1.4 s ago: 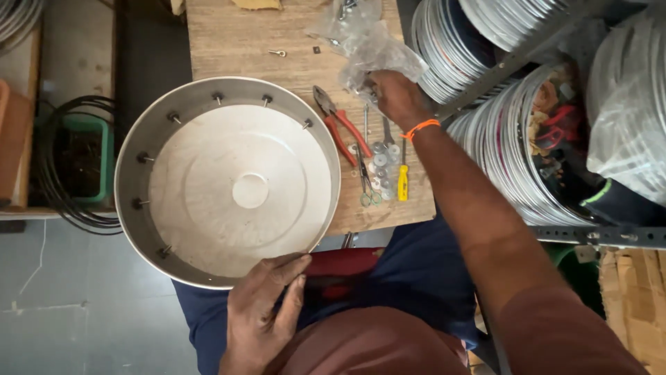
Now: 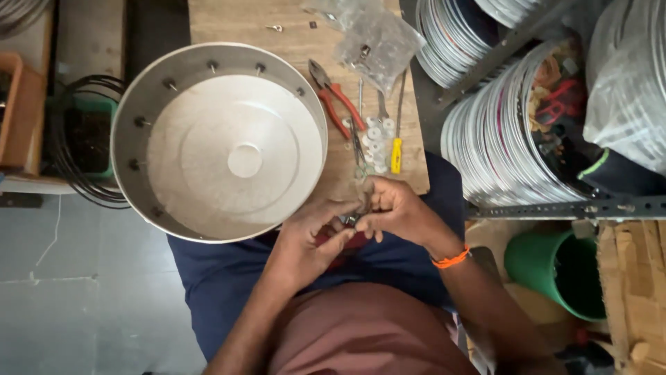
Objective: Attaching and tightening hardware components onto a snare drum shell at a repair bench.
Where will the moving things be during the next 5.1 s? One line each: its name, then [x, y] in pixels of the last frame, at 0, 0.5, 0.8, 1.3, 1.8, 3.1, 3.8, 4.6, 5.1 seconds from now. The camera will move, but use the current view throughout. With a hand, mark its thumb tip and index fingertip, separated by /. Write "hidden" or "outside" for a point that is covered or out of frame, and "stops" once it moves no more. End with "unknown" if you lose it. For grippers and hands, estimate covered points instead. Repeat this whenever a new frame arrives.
small metal lug with eye bolt: [351, 219] [351, 222] [348, 216] [348, 205] [350, 210] [346, 208] [349, 204] [348, 207] [345, 209]
left hand: [349, 235]/[353, 203] [348, 230]/[345, 215] [347, 225]/[340, 213] [342, 219]/[337, 205] [344, 217]/[337, 207] [343, 217]/[338, 206] [343, 213]/[335, 205] [345, 212]/[342, 199] [345, 218]/[340, 207]
right hand: [359, 223]/[361, 204] [363, 214]/[359, 207] [361, 216]/[358, 205] [361, 201]/[358, 189] [360, 202]/[357, 202] [359, 206]/[356, 195] [357, 206]/[355, 199] [360, 212]/[360, 204] [354, 215]/[359, 206]

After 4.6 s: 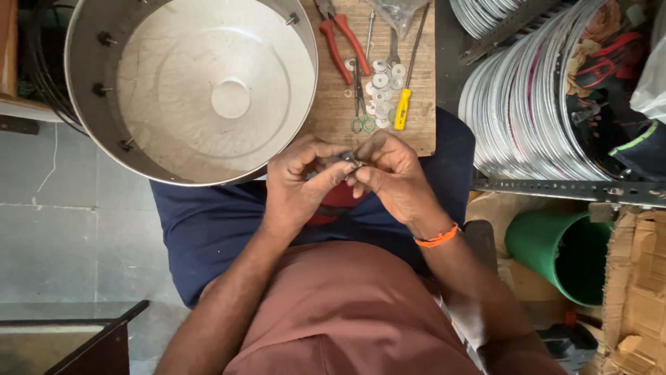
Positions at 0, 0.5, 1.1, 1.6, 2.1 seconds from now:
left hand: [347, 166]/[345, 151] [347, 173]/[342, 160] [348, 180]/[348, 159] [345, 174]/[343, 158] [348, 172]/[345, 156]

